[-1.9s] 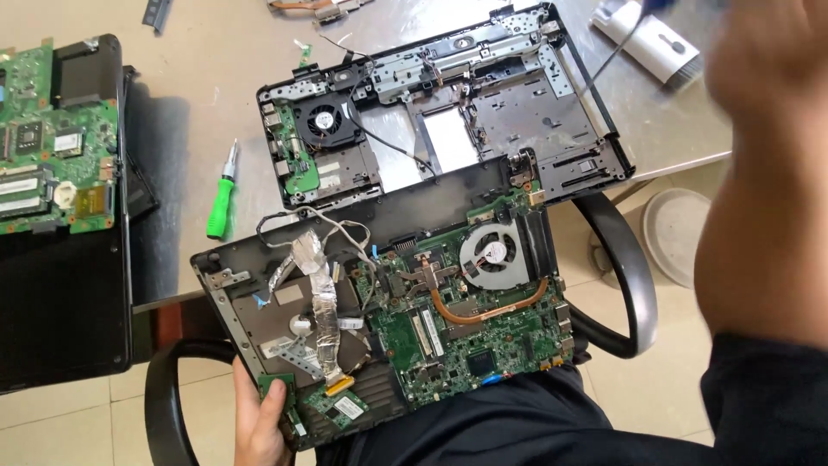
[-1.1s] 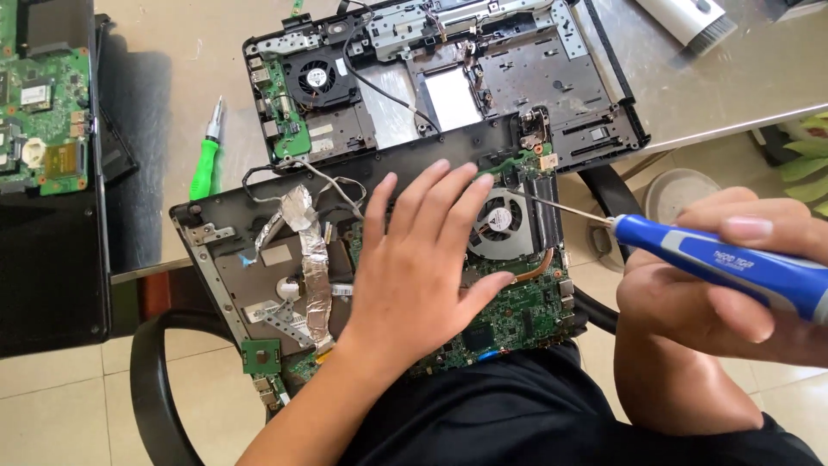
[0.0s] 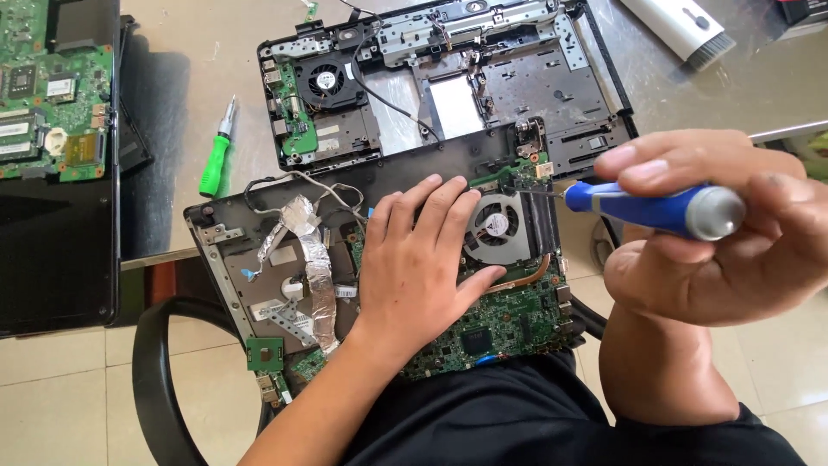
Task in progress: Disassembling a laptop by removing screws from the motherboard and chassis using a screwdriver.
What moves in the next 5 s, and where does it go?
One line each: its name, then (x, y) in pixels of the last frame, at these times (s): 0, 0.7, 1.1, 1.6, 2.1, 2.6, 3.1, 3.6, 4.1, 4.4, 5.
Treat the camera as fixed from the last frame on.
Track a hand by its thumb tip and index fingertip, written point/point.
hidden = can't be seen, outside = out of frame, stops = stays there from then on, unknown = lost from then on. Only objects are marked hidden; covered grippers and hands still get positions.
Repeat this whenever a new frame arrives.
blue-handled screwdriver: (640, 208) (634, 217) (636, 194) (650, 178) (640, 180) (639, 203) (639, 201) (638, 202) (649, 188) (653, 206) (665, 182)
right hand: (674, 239)/(697, 182) (663, 270)/(705, 217) (703, 222)/(718, 189) (710, 202)/(716, 141) (703, 208)/(736, 161) (648, 232)/(725, 190) (629, 246)/(728, 190) (641, 228)/(738, 192) (706, 218)/(768, 178) (654, 257)/(758, 210) (722, 212)/(787, 173)

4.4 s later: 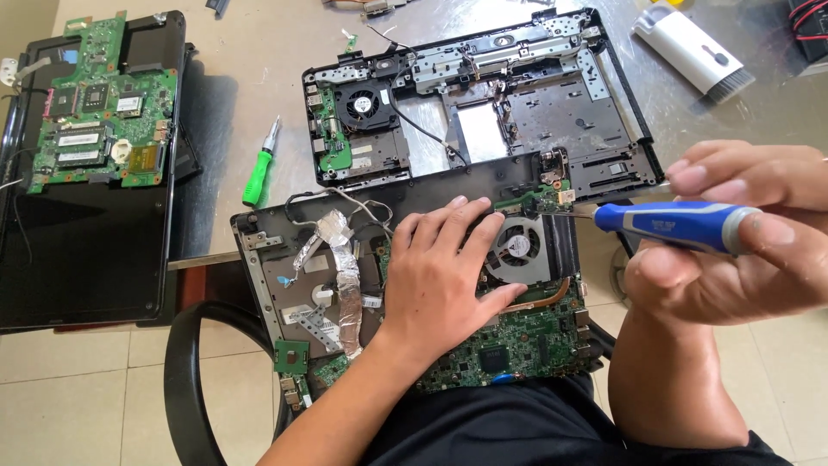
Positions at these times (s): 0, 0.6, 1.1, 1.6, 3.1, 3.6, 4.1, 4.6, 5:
blue-handled screwdriver: (666, 224) (678, 203) (683, 200) (678, 201) (678, 207) (679, 208) (683, 210) (695, 212) (712, 211)
left hand: (522, 289)/(498, 221) (521, 287)/(497, 221) (521, 288)/(497, 221) (522, 287)/(498, 221) (524, 294)/(493, 216) (523, 299)/(487, 207) (522, 296)/(491, 222) (519, 301)/(490, 222) (498, 287)/(491, 223)
right hand: (668, 271)/(763, 229) (732, 231)/(790, 196) (761, 217)/(796, 195) (772, 234)/(787, 199) (725, 234)/(799, 195) (730, 230)/(799, 197) (733, 236)/(805, 201) (750, 241)/(820, 216) (822, 236)/(779, 193)

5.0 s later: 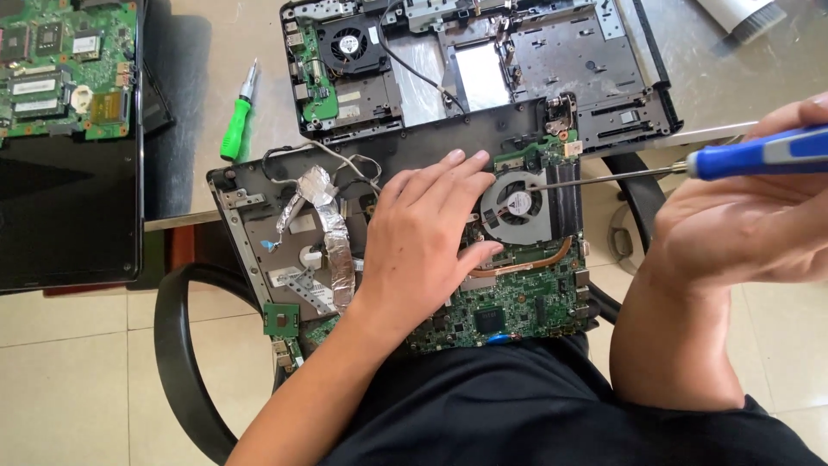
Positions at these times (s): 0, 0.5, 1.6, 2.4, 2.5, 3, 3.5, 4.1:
blue-handled screwdriver: (737, 159) (721, 160) (706, 161) (625, 181) (608, 177) (579, 179) (605, 180) (607, 178)
laptop base with motherboard and silver fan: (399, 238) (401, 242) (400, 230) (410, 237) stops
left hand: (496, 247)/(489, 177) (507, 239)/(491, 180) (406, 201)/(405, 154) (276, 279)/(222, 245) (281, 282)/(247, 248) (278, 281)/(272, 253) stops
right hand: outside/(818, 136) (819, 157)/(817, 131) (795, 152)/(772, 143) (685, 167)/(659, 163) (672, 166)/(647, 161) (641, 167)/(625, 156) (660, 169)/(640, 157) (653, 169)/(636, 158)

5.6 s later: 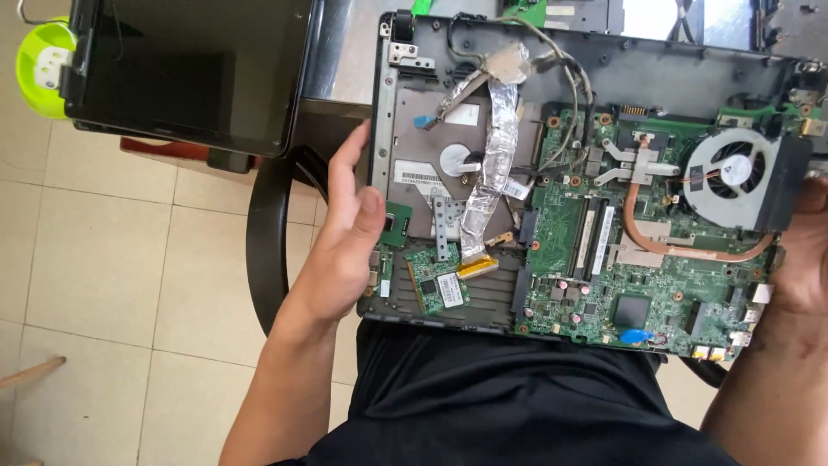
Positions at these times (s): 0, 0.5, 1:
laptop base with motherboard and silver fan: (582, 194) (564, 193) (577, 189)
left hand: (372, 191)/(367, 124) (320, 187)/(354, 118) (400, 222)/(388, 141)

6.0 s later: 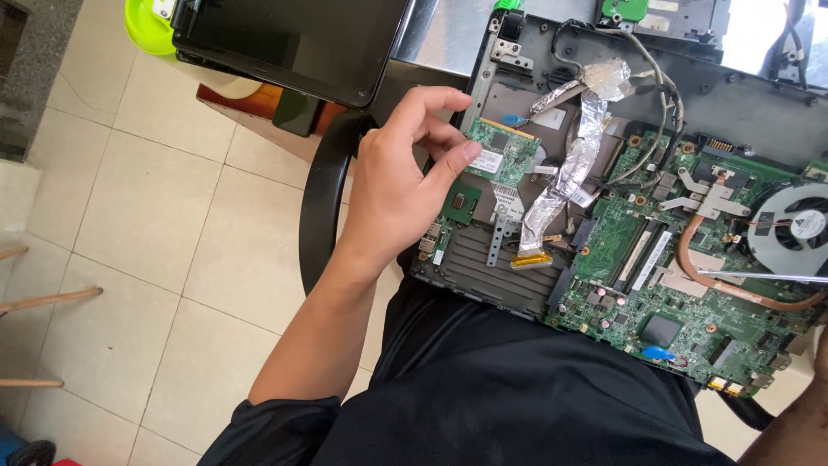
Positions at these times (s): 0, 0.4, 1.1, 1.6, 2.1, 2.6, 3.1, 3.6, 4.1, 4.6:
laptop base with motherboard and silver fan: hidden hidden (636, 219) (638, 220) (632, 221) (628, 214) (628, 214) (621, 213) (615, 213) (618, 218)
left hand: (476, 146)/(466, 106) (483, 140)/(471, 99) (471, 162)/(487, 138) (483, 179)/(490, 147) (482, 176)/(490, 148) (485, 174)/(488, 144) (485, 173)/(490, 145) (483, 174)/(488, 146) (481, 172)/(485, 146) (477, 176)/(480, 153)

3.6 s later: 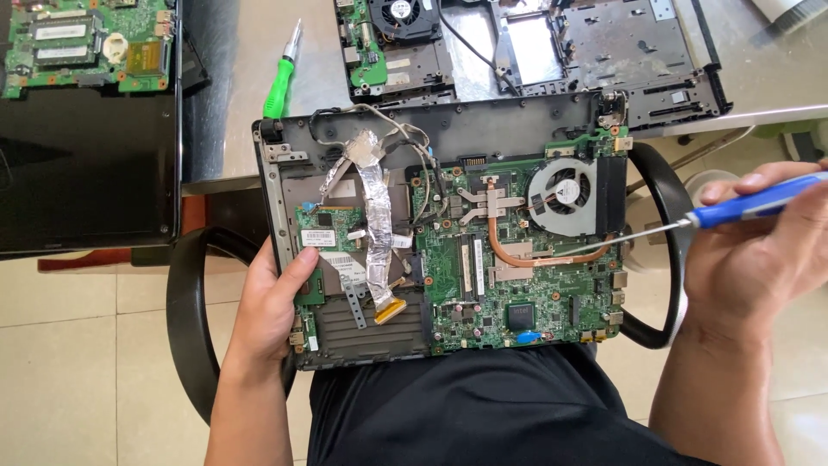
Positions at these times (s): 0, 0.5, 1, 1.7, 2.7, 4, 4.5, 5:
blue-handled screwdriver: (731, 211) (745, 203) (755, 193) outside (806, 174) (730, 230) (739, 227) (685, 225)
laptop base with motherboard and silver fan: (446, 230) (444, 231) (451, 233) (460, 241) (433, 234) (445, 223) (446, 228) (444, 231)
left hand: (312, 250)/(315, 219) (311, 248)/(314, 219) (313, 251)/(316, 226) (316, 252)/(318, 229) (284, 255)/(267, 220) (515, 231)/(519, 202) (515, 234)/(518, 201) (518, 230)/(519, 210)
right hand: (826, 189)/(793, 176) outside/(816, 182) outside/(807, 170) outside outside (763, 315)/(725, 232) (755, 315)/(818, 221) (738, 277)/(774, 225)

